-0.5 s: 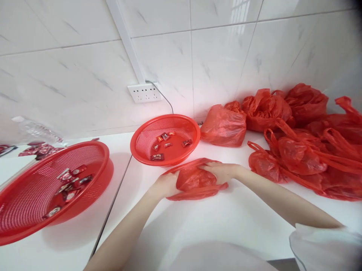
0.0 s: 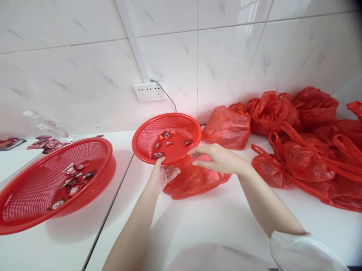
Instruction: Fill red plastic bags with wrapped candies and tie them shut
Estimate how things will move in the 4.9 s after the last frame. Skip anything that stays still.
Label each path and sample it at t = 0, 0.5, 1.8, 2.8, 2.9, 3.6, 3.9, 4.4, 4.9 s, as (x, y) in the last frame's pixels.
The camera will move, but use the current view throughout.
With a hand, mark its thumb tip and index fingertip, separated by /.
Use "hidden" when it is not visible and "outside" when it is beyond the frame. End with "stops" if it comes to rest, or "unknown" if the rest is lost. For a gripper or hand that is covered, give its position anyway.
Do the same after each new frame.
red plastic basket: (166, 139) (166, 130) (157, 121) (159, 121) (159, 121) (170, 125) (170, 126) (177, 122) (178, 125)
dark wrapped candy: (188, 142) (188, 142) (188, 142) (200, 184) (198, 178) hidden hidden hidden hidden
handful of wrapped candies: (163, 142) (163, 142) (163, 142) (163, 142) (163, 142) (177, 155) (175, 155) (180, 154) (190, 162)
left hand: (166, 156)/(176, 162) (176, 167)/(177, 164) (170, 166)/(167, 159) (172, 167)/(169, 160) (172, 167)/(170, 161) (176, 169)/(173, 161) (175, 168)/(172, 162) (179, 170)/(176, 162) (179, 171)/(178, 166)
right hand: (196, 163)/(188, 156) (201, 155)/(196, 152) (200, 157)/(190, 159) (205, 187)/(203, 187) (201, 184)/(201, 182) (186, 159)/(182, 158) (201, 163)/(195, 164) (183, 164)/(181, 145) (188, 164)/(185, 164)

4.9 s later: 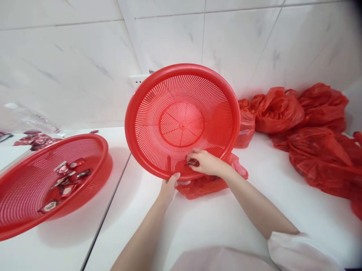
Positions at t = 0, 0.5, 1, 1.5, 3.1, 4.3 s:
red plastic basket: (182, 123) (151, 114) (147, 112) (151, 99) outside (24, 201)
red plastic basket: (52, 185) (52, 185) (52, 185) (52, 185) (143, 140) (143, 137)
handful of wrapped candies: (192, 161) (201, 162) (196, 172) stops
left hand: (181, 171)/(180, 165) (169, 166)/(166, 156) (167, 166)/(162, 154) (151, 166)/(157, 158) (144, 159)/(155, 160) (165, 165)/(165, 176)
right hand: (191, 164)/(187, 164) (201, 163)/(196, 163) (198, 155)/(197, 162) (210, 133)/(206, 132) (126, 209)/(117, 214) (82, 241)/(82, 240)

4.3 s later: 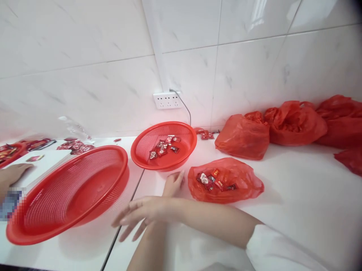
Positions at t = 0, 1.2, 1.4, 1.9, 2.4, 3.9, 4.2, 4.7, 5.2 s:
red plastic bag: (224, 181) (220, 182) (227, 171) (228, 204) (229, 196) (215, 169) (218, 171) (218, 159) (208, 167)
left hand: (182, 171)/(181, 182) (192, 154)/(192, 158) (192, 152)/(195, 138) (235, 195)/(227, 206) (229, 169)/(233, 193) (205, 157)/(208, 162) (206, 161)/(208, 159) (196, 146)/(202, 157) (186, 147)/(187, 160)
right hand: (120, 228)/(117, 229) (233, 161)/(227, 158) (257, 137)/(246, 138) (235, 178)/(222, 179) (228, 168)/(219, 163) (209, 161)/(205, 161) (215, 145)/(215, 145) (219, 140)/(219, 140) (228, 130)/(220, 137)

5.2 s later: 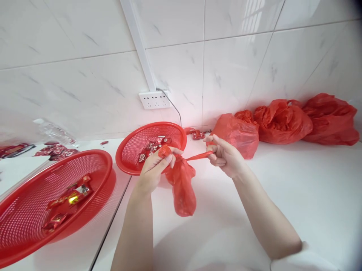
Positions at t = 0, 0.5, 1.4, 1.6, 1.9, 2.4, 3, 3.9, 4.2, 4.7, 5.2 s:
red plastic bag: (182, 184) (200, 174) (306, 175) (361, 176) stops
red bag of spare bags: (237, 134) (237, 134) (237, 134) (237, 134) (231, 139) (219, 154) (229, 147) stops
red plastic bag: hidden hidden hidden hidden hidden (223, 144) (186, 147) (191, 159) (189, 158) (208, 174) (213, 195)
left hand: (169, 154)/(170, 168) (171, 158)/(172, 168) (179, 167)/(182, 162) (181, 167)/(184, 165) (180, 169)/(184, 165) (189, 171)/(192, 168) (175, 150)/(176, 141) (186, 158)/(184, 159) (165, 165)/(166, 165) (171, 188)/(181, 164) (197, 203)/(198, 195)
right hand: (214, 134)/(206, 141) (235, 129)/(232, 134) (301, 149)/(304, 149) (257, 134)/(261, 123) (223, 145)/(224, 140) (229, 139)/(226, 138) (199, 197)/(190, 189) (207, 150)/(206, 156) (231, 155)/(233, 159) (221, 143)/(219, 140) (221, 172)/(220, 169)

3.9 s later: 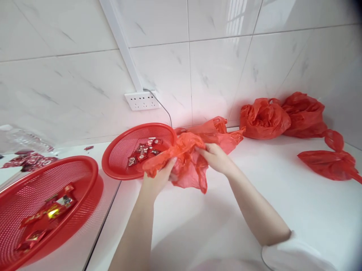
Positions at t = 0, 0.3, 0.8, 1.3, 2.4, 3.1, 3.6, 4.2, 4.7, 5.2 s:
red plastic basket: (139, 151) (139, 151) (139, 151) (139, 151) (139, 151) (139, 151) (139, 151) (146, 145) (161, 138) (159, 137)
red plastic bag: (181, 160) (179, 159) (198, 174) (205, 196) (203, 201) (192, 205) (188, 194) (186, 197) (186, 202) (186, 202)
left hand: (176, 159)/(174, 160) (155, 168)/(156, 168) (159, 190)/(167, 165) (189, 203)/(190, 195) (179, 189)/(180, 188) (183, 202)/(176, 201) (177, 203)/(172, 198) (160, 177)/(160, 175) (168, 182)/(169, 172) (167, 180)/(167, 172)
right hand: (196, 150)/(195, 156) (219, 153)/(222, 157) (209, 143)/(207, 139) (211, 170)/(210, 168) (205, 208)/(195, 188) (207, 205)/(195, 200) (203, 206)/(192, 178) (198, 202)/(192, 190) (175, 171)/(174, 161) (182, 175)/(173, 173)

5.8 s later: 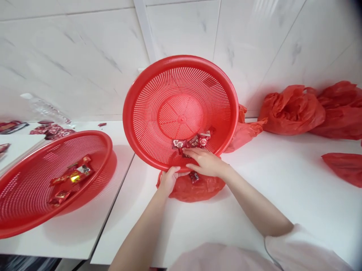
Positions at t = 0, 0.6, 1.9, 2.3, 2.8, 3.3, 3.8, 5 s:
red plastic basket: (180, 114) (170, 114) (178, 116) (169, 115) (169, 113) (185, 113) (174, 115) (174, 117)
red and white wrapped candy: (203, 140) (203, 140) (196, 154) (195, 153) (196, 160) (194, 182) stops
red wrapped candy: hidden hidden hidden (198, 134) (198, 134) (204, 144) (200, 160) hidden
right hand: (188, 165)/(183, 153) (191, 161)/(187, 163) (197, 167)/(188, 153) (191, 159)/(203, 160) (194, 168)/(205, 168) (200, 150)/(198, 145) (201, 158)/(202, 164) (193, 165)/(192, 164)

